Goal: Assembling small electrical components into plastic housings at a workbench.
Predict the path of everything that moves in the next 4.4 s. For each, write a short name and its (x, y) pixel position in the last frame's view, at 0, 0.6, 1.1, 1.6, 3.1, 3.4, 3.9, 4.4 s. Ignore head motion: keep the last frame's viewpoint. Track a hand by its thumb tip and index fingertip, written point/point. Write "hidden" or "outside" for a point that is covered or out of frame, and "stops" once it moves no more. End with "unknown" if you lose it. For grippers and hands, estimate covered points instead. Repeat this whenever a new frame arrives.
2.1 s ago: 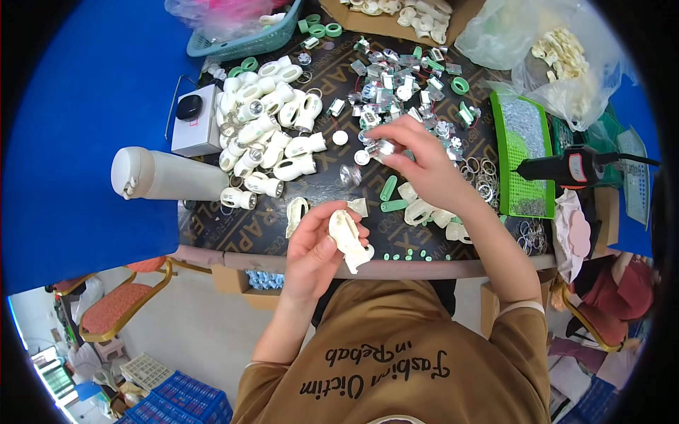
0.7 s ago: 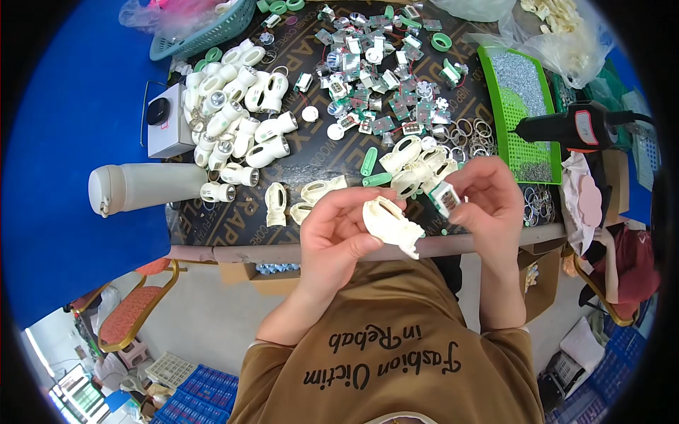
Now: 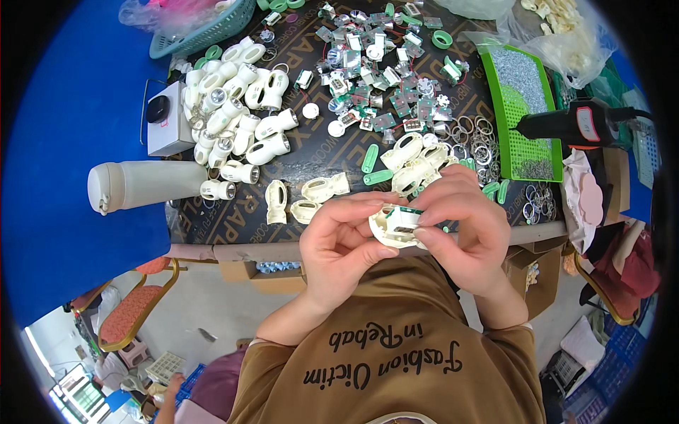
cream flashlight housing half: (393, 232) (390, 229) (400, 246) (410, 231) (389, 213) (390, 217) (389, 223) (392, 236)
LED and battery circuit module: (402, 222) (390, 224) (402, 241) (394, 228) (392, 216) (393, 220) (387, 234) (391, 249)
left hand: (392, 250)/(374, 207) (390, 245)/(372, 201) (407, 261)/(396, 228) (415, 248)/(425, 231) (399, 222)/(392, 196) (398, 229)/(390, 197) (399, 244)/(384, 210) (403, 264)/(383, 216)
right hand: (417, 233)/(426, 224) (407, 251)/(400, 227) (413, 242)/(413, 223) (437, 219)/(441, 175) (425, 210)/(424, 202) (427, 213)/(425, 208) (419, 224)/(423, 218) (414, 250)/(422, 236)

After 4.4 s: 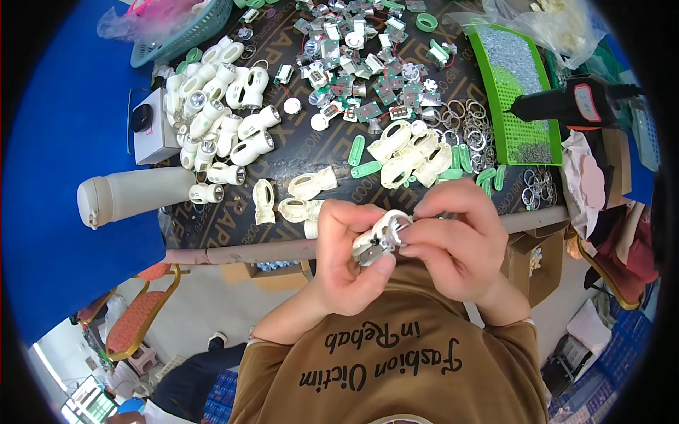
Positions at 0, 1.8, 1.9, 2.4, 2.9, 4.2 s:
cream flashlight housing half: (379, 233) (376, 252) (377, 254) (383, 227) (381, 286) (345, 202)
LED and battery circuit module: (378, 247) (376, 261) (377, 263) (382, 237) (379, 273) (344, 192)
left hand: (392, 263)/(368, 212) (387, 273)/(365, 231) (385, 276)/(366, 232) (398, 242)/(383, 214) (370, 274)/(376, 219) (328, 227)/(313, 197)
right hand: (404, 247)/(410, 232) (400, 279)/(415, 239) (400, 284)/(417, 233) (402, 234)/(411, 199) (395, 268)/(395, 241) (418, 204)/(421, 198)

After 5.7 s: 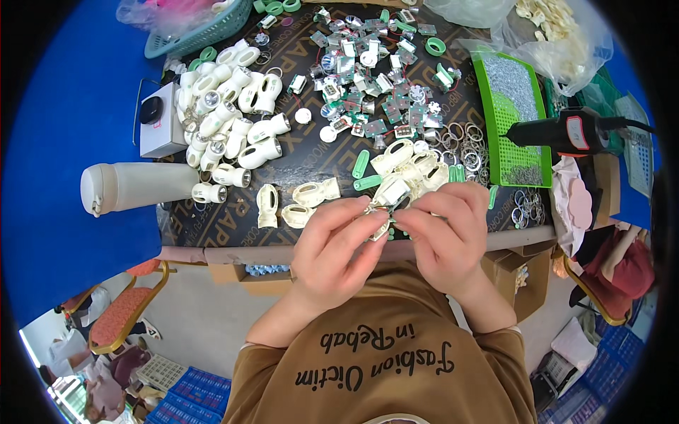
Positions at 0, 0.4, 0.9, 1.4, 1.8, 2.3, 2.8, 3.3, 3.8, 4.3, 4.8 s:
cream flashlight housing half: (386, 206) (377, 200) (304, 189) (278, 185) (282, 184) (277, 190) (304, 180) (316, 191) (354, 193) (418, 241) (410, 244)
LED and battery circuit module: (390, 193) (375, 190) (301, 179) (275, 176) (277, 174) (272, 181) (301, 169) (314, 181) (351, 184) (418, 229) (413, 234)
cream flashlight housing half: hidden hidden hidden hidden (418, 148) (341, 172) (396, 181) (409, 181) (422, 180) (397, 200) (411, 198)
tiny green button: (392, 219) (346, 214) (297, 208) (274, 198) (278, 196) (273, 204) (299, 193) (311, 204) (354, 225) (402, 249) (392, 252)
left hand: (377, 234)/(379, 214) (359, 226)/(352, 200) (289, 211)/(272, 188) (262, 213)/(243, 185) (265, 213)/(247, 184) (266, 215)/(245, 193) (291, 206)/(269, 180) (300, 215)/(280, 188) (333, 217)/(319, 188) (382, 250)/(388, 221) (371, 256)/(375, 217)
right hand: (409, 227)/(406, 214) (432, 212)/(432, 187) (415, 175)/(397, 167) (410, 174)/(402, 160) (422, 154)/(415, 133) (353, 187)/(344, 165) (401, 190)/(400, 173) (355, 211)/(345, 199) (435, 183)/(433, 172) (403, 227)/(380, 187) (397, 220)/(391, 185)

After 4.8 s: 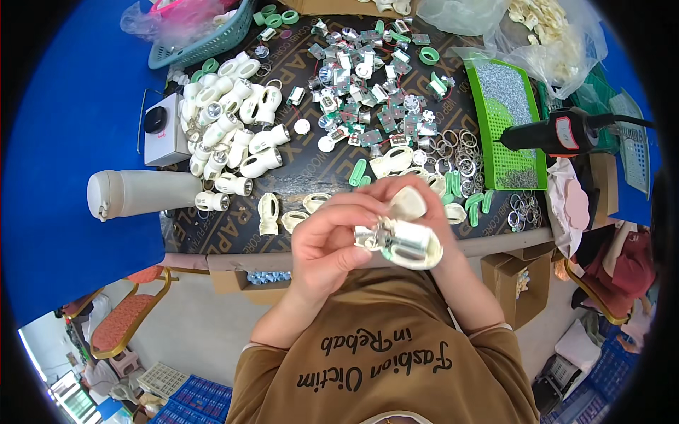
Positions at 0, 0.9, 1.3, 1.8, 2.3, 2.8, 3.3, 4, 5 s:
cream flashlight housing half: (404, 247) (374, 223) (375, 225) (381, 231) (380, 244) (357, 249) (344, 226) (366, 210) (344, 213)
LED and battery circuit module: (406, 237) (354, 218) (355, 219) hidden hidden hidden hidden hidden hidden
cream flashlight housing half: (406, 204) (376, 211) (377, 214) (380, 222) (379, 237) (353, 244) (341, 223) (372, 208) (347, 218)
metal key ring with chain: hidden hidden hidden hidden hidden hidden (461, 162) (430, 214) (408, 246)
left hand: (367, 259)/(370, 222) (370, 241)/(326, 189) (369, 238)/(343, 190) (370, 238)/(355, 202) (360, 268)/(354, 193) (357, 229)/(380, 225) (367, 242)/(359, 208) (399, 227)/(382, 190) (380, 231)/(356, 191)
right hand: (393, 226)/(387, 192) (387, 238)/(387, 204) (387, 242)/(383, 205) (401, 223)/(383, 203) (404, 237)/(380, 219) (456, 173)/(453, 160) (465, 163)/(466, 158) (449, 215)/(433, 213) (390, 237)/(394, 229)

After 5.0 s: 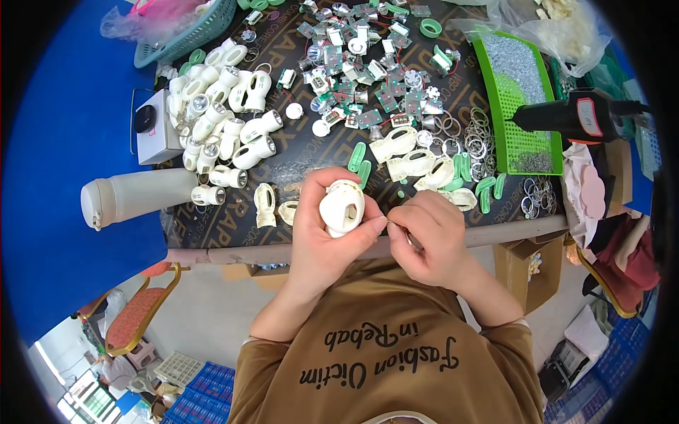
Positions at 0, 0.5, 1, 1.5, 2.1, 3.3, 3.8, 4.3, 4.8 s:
cream flashlight housing half: (341, 205) (355, 238) (360, 229) (358, 227) (365, 230) (396, 201) (387, 215) (189, 91) hidden
cream flashlight housing half: (344, 211) (349, 236) (353, 246) (353, 242) (360, 239) (392, 196) (388, 208) (187, 89) hidden
metal key ring with chain: (412, 240) (402, 235) (400, 249) (411, 253) (399, 226) hidden hidden hidden hidden
left hand: (380, 223)/(353, 180) (321, 221)/(376, 200) (352, 249)/(372, 203) (357, 243)/(373, 205) (371, 248)/(361, 194) (407, 232)/(387, 174) (390, 231)/(378, 192) (201, 108)/(186, 90) (253, 102)/(233, 71)
right hand: (392, 229)/(396, 221) (394, 235)/(396, 218) (391, 248)/(395, 232) (388, 245)/(393, 238) (382, 250)/(381, 213) (424, 211)/(402, 180) (397, 217)/(386, 187) (430, 197)/(430, 155) (463, 160)/(458, 144)

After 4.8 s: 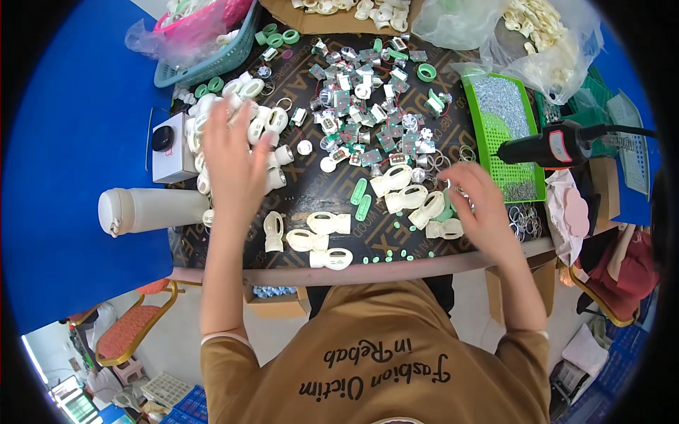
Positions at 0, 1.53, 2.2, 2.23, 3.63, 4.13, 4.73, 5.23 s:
green plastic ring: (426, 72) (364, 192) hidden hidden hidden hidden hidden hidden
green oblong plastic cover: (378, 46) (378, 46) (378, 46) (378, 46) (378, 46) (374, 30) (404, 36) (404, 44)
left hand: (267, 138)/(252, 108) (373, 218)/(369, 169) (281, 174)/(278, 157) (290, 191)/(290, 178) (294, 240)/(297, 232) (288, 239)/(293, 231) (305, 235)/(311, 228) (318, 238)/(324, 231)
right hand: (451, 192)/(446, 179) (377, 188)/(375, 177) (440, 196)/(436, 185) (439, 197)/(436, 186) (401, 50)/(407, 48) (375, 37)/(387, 31) (407, 41)/(414, 36) (411, 45)/(415, 44)

